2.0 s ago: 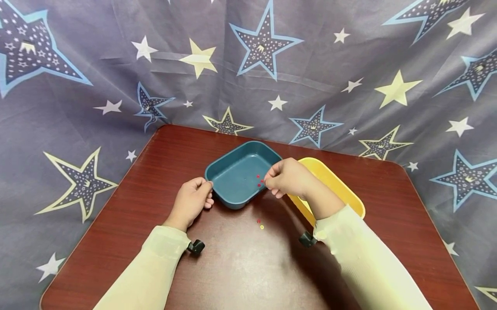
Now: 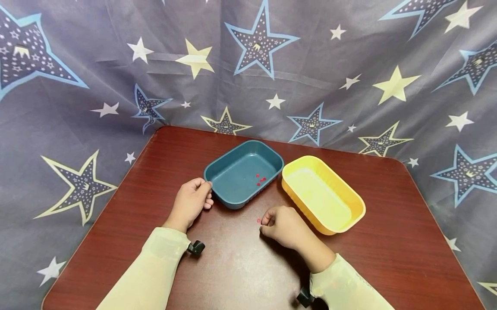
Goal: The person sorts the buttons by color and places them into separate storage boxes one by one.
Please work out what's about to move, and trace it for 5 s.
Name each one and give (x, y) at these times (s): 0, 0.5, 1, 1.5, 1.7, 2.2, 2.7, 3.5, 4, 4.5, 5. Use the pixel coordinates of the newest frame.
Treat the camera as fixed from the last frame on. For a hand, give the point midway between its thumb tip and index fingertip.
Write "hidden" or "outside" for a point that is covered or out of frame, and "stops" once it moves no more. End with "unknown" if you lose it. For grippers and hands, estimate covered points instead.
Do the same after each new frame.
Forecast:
small yellow button: hidden hidden hidden hidden hidden hidden hidden (260, 226) (261, 224) (264, 221) (269, 216)
right hand: (259, 227) (258, 228) (258, 228) (259, 228) (259, 227) (259, 228) (260, 226) (259, 226) (260, 224) (263, 221) (266, 215)

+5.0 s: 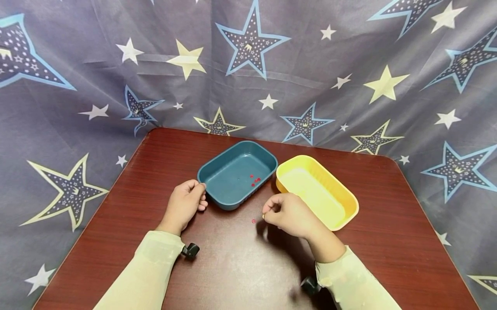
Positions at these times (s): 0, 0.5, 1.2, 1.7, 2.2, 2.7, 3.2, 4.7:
small yellow button: (263, 216) (270, 210) (284, 201) (300, 192) (307, 189) (307, 190) hidden hidden
right hand: (260, 215) (267, 209) (282, 199) (294, 192) (302, 189) (303, 190) (300, 191) (297, 184)

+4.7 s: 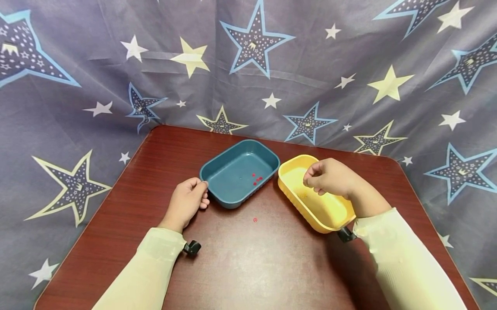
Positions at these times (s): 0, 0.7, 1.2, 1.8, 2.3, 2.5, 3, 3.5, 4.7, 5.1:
small red button: (255, 220) (255, 220) (255, 220) (255, 220) (255, 220) hidden hidden hidden (258, 218) (262, 212)
right hand: (299, 184) (280, 198) (267, 207) (255, 214) (251, 217) (251, 218) (251, 219) (252, 221) (255, 217) (258, 212)

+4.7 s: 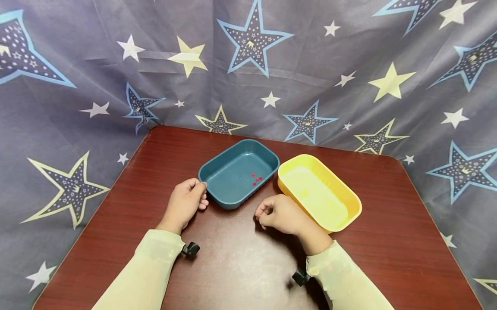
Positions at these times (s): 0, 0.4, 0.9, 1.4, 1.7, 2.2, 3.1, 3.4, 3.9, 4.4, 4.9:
small red button: (257, 219) (261, 213) (263, 206) (265, 198) (267, 192) (264, 185) (259, 171) (258, 167) (259, 168) hidden hidden
right hand: (254, 218) (257, 213) (260, 206) (263, 197) (263, 191) (262, 185) (254, 171) (255, 167) stops

